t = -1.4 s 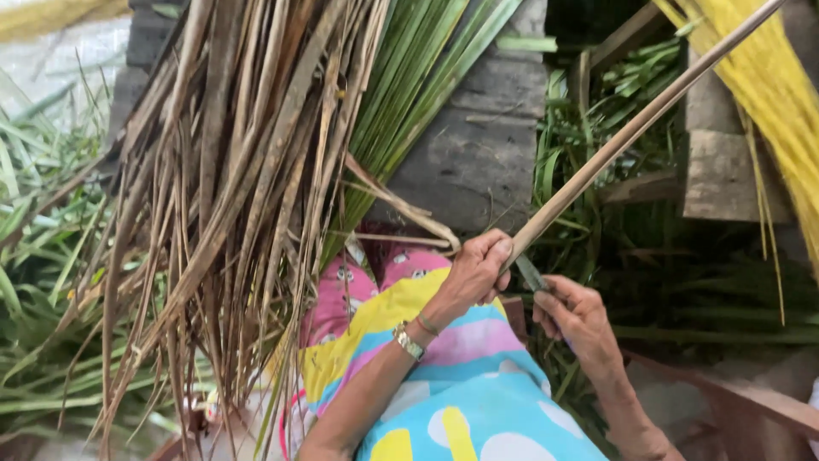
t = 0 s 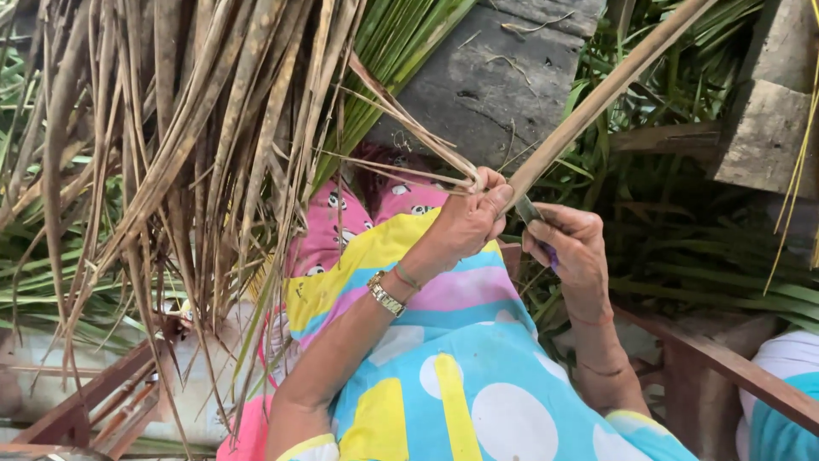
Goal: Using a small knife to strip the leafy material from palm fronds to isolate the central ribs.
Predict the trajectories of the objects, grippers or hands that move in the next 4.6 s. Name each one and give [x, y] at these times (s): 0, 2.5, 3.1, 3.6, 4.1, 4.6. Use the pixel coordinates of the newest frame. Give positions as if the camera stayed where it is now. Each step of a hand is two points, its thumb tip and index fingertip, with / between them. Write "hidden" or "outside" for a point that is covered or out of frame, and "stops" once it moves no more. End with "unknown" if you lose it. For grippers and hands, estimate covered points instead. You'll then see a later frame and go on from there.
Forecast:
small purple-handled knife: [536, 228] hidden hidden [689, 200] [618, 205] [606, 207]
dried palm leaflet with central rib: [614, 85] [468, 180] [470, 197] [546, 59] [753, 148] [812, 131]
tan dried leaf strip: hidden hidden hidden hidden outside [698, 76]
left hand: [509, 186]/[509, 195] [127, 302]/[155, 287] [81, 344]/[114, 329] [378, 279]/[389, 267] [552, 248]/[559, 252] [555, 241]/[562, 249]

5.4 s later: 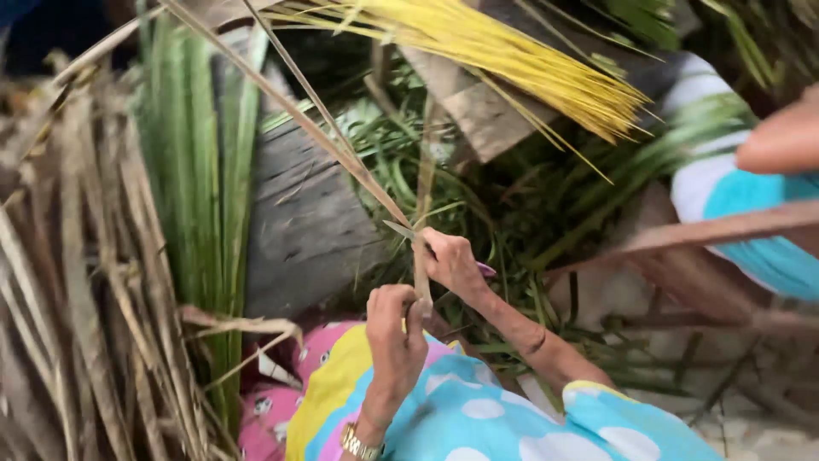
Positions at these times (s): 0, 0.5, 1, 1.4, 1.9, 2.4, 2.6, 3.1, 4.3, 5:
small purple-handled knife: [435, 248] [504, 288] [439, 268] [376, 308] [359, 317] [356, 321] [359, 314] [374, 267] [345, 331] [368, 325]
dried palm leaflet with central rib: [426, 173] [358, 220] [371, 168] [375, 181] [355, 196] [368, 197] [360, 191] [358, 188] [327, 197] [345, 189]
tan dried leaf strip: [314, 131] [399, 169] hidden hidden hidden hidden hidden hidden hidden hidden
left hand: [413, 303]/[415, 313] [410, 314]/[413, 320] [364, 294]/[365, 295] [365, 307]/[366, 306] [348, 315]/[350, 318] [346, 323]/[346, 335] [346, 320]/[350, 329] [345, 331]/[352, 341] [315, 341]/[324, 342] [324, 328]/[332, 339]
right hand: [415, 247]/[426, 253] [466, 266]/[473, 262] [431, 268]/[422, 269] [376, 312]/[356, 300] [355, 322]/[333, 305] [357, 324]/[345, 314] [353, 316]/[346, 313] [365, 262]/[356, 262] [344, 333]/[317, 316] [367, 325]/[341, 304]

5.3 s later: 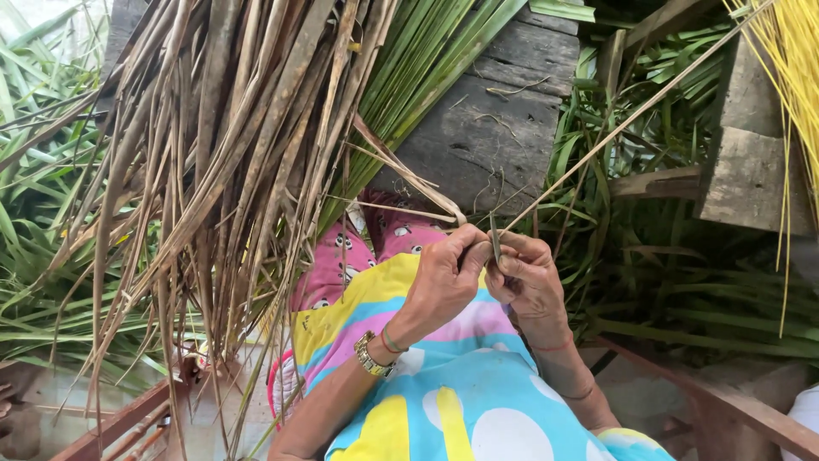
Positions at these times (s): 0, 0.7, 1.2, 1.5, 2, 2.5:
small purple-handled knife: [499, 260] [537, 233] [556, 224] [579, 212] [545, 231] [567, 218]
dried palm leaflet with central rib: [627, 122] [607, 126] [594, 156] [578, 181] [593, 154] [584, 174]
left hand: [486, 243]/[489, 260] [461, 273]/[462, 287] [397, 311]/[397, 326] [354, 328]/[355, 346] [447, 292]/[451, 297] [408, 307]/[409, 316]
right hand: [497, 264]/[492, 230] [546, 212]/[541, 184] [570, 195]/[564, 173] [597, 180]/[592, 160] [555, 208]/[552, 182] [580, 196]/[571, 172]

